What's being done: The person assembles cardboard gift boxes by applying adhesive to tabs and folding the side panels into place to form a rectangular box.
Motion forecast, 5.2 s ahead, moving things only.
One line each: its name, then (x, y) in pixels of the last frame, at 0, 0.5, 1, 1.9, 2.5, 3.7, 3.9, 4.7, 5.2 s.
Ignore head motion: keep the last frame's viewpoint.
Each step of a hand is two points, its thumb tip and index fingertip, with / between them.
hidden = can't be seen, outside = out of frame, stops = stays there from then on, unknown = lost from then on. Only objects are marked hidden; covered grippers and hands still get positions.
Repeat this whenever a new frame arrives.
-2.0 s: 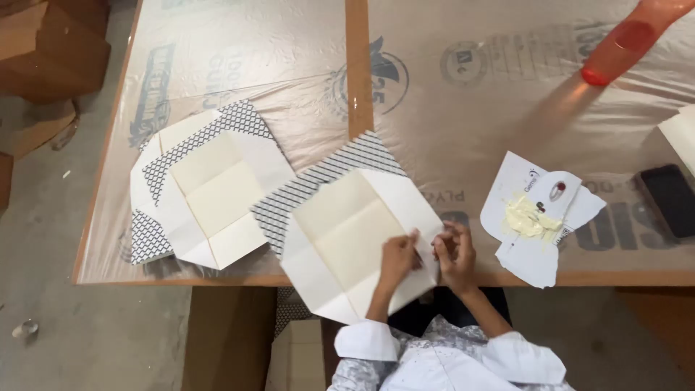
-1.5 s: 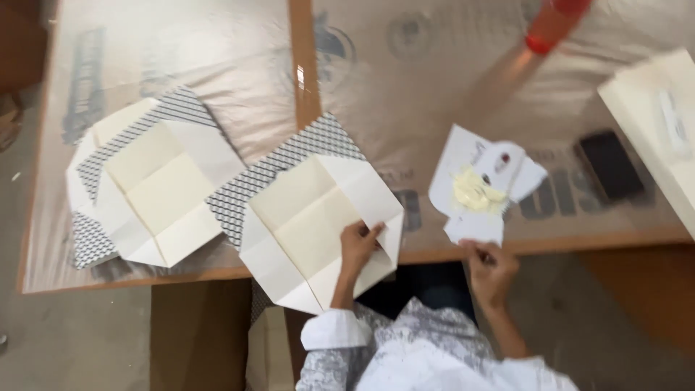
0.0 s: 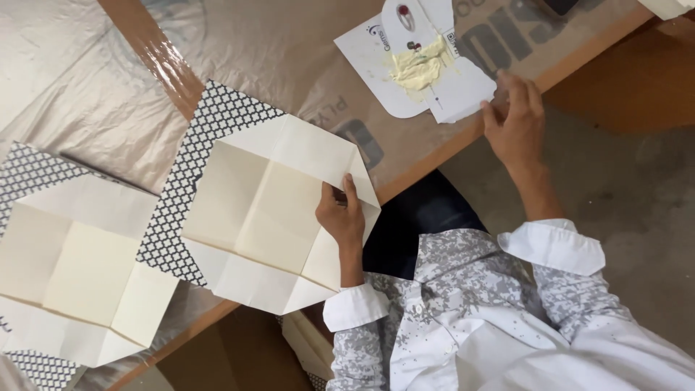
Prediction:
unfolded cream gift box with patterned lid: (266, 209) (260, 210) (276, 145) (276, 145) (278, 148) (274, 148) (278, 144) (279, 148) (280, 139)
white paper scrap with yellow glue: (419, 63) (431, 59) (437, 56) (425, 63) stops
left hand: (347, 174)/(345, 181) (346, 178)/(343, 176) (359, 165)/(359, 165) (352, 167)/(361, 173) (349, 160)/(361, 153) (344, 159)/(359, 159) (344, 152)/(360, 151) (347, 181)/(356, 168) (376, 249)/(396, 215)
right hand: (483, 108)/(498, 76) (469, 102)/(504, 68) (460, 97)/(462, 68) (486, 116)/(467, 94) (410, 160)/(400, 129) (412, 149)/(392, 128) (419, 178)/(395, 167) (400, 219)/(447, 156) (371, 96)/(404, 27)

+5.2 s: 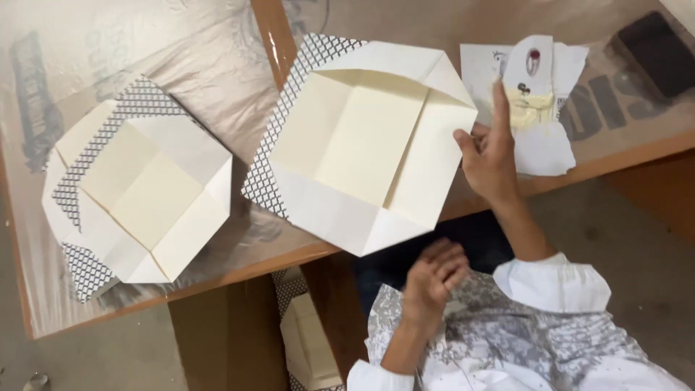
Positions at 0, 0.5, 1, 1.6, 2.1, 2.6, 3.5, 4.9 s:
unfolded cream gift box with patterned lid: (364, 141) (355, 155) (356, 153) (358, 156) (357, 168) (355, 168) (345, 161) (346, 163)
left hand: (420, 263)/(445, 241) (388, 228)/(404, 216) (385, 230)/(400, 217) (394, 232)/(406, 218) (399, 246)/(409, 229) (396, 245)/(410, 229) (378, 240)/(394, 223) (384, 234)/(395, 220)
right hand: (457, 127)/(505, 78) (504, 152)/(519, 126) (518, 150)/(532, 120) (563, 164)/(544, 148) (469, 165)/(466, 136) (468, 155)/(463, 130) (458, 221)/(437, 205) (454, 195)/(442, 182)

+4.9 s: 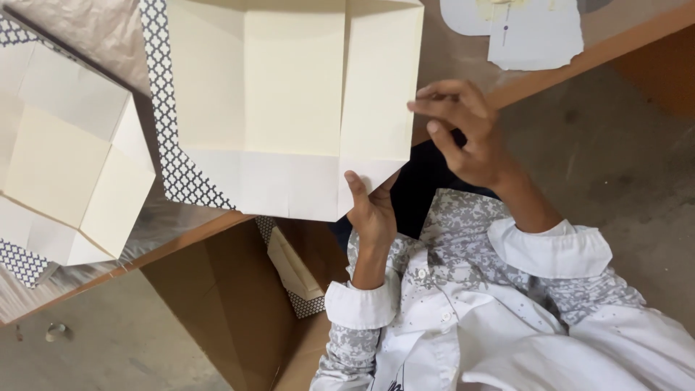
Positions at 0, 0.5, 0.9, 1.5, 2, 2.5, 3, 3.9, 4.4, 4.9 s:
unfolded cream gift box with patterned lid: (285, 85) (279, 87) (281, 82) (279, 82) (276, 80) (281, 83) (304, 94) (285, 85) stops
left hand: (347, 175)/(360, 151) (342, 173)/(363, 147) (342, 175)/(357, 148) (340, 177)/(356, 150) (336, 175)/(351, 146) (347, 175)/(355, 150) (352, 193)/(365, 156) (366, 162)/(374, 150) (371, 156)/(379, 140) (370, 156)/(379, 141)
right hand: (430, 120)/(415, 104) (425, 157)/(403, 153) (445, 106)/(410, 94) (441, 90)/(405, 70) (433, 123)/(406, 115) (430, 125)/(394, 108) (530, 40)/(539, 3) (545, 53)/(533, 23) (443, 109)/(440, 68) (443, 113)/(433, 78)

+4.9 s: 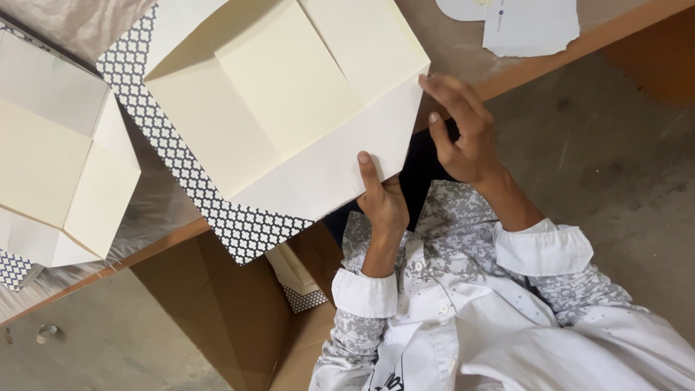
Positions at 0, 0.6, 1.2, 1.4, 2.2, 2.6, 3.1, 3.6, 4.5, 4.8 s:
unfolded cream gift box with patterned lid: (271, 89) (262, 87) (267, 91) (264, 90) (264, 91) (261, 90) (258, 89) (266, 82) (288, 58) (290, 68)
left hand: (362, 158)/(371, 142) (354, 157)/(366, 141) (356, 161)/(363, 144) (355, 158)/(367, 142) (357, 152)/(380, 130) (357, 150)/(385, 130) (355, 150)/(379, 132) (354, 147)/(365, 122) (361, 100)/(338, 105) (366, 108)/(352, 120)
right hand: (436, 114)/(425, 78) (422, 164)/(398, 151) (448, 101)/(424, 77) (421, 158)/(397, 143) (434, 142)/(417, 122) (431, 148)/(409, 142) (439, 110)/(409, 100) (483, 84)/(481, 49) (514, 23)/outside (534, 24)/(525, 5)

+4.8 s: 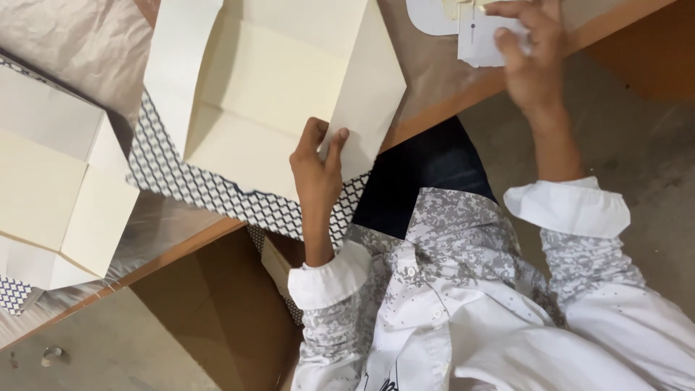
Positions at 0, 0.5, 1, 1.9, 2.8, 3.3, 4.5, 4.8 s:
unfolded cream gift box with patterned lid: (266, 92) (267, 117) (229, 159) stops
left hand: (343, 126)/(331, 138) (329, 155)/(329, 165) (323, 148)/(315, 140) (309, 144)/(316, 136) (304, 143)/(310, 129) (302, 143)/(306, 126) (307, 141)/(307, 122) (309, 141)/(309, 122)
right hand: (500, 36)/(491, 18) (426, 113)/(422, 83) (385, 158)/(386, 113) (383, 148)/(359, 135) (374, 196)/(351, 196) (374, 175)/(351, 182) (394, 129)/(362, 129) (392, 125)/(361, 122)

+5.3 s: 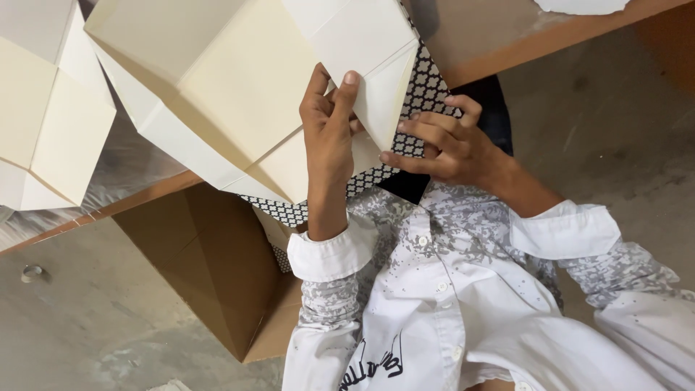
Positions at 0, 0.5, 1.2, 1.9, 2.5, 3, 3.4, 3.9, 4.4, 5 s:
unfolded cream gift box with patterned lid: (255, 80) (259, 81) (260, 78) (242, 53) (258, 67) (262, 54) (265, 50) (268, 71) stops
left hand: (350, 75)/(351, 55) (354, 77)/(354, 57) (357, 76)/(357, 58) outside (324, 188)/(337, 171) (301, 159)/(323, 138) (319, 141)/(356, 115) (328, 148)/(360, 114) (333, 145)/(368, 119) (330, 144)/(367, 120)
right hand: (417, 136)/(381, 159) (417, 127)/(387, 139) (425, 127)/(451, 57) (495, 128)/(510, 69) outside outside outside (404, 41)/outside (389, 21)/outside (400, 57)/(372, 25)

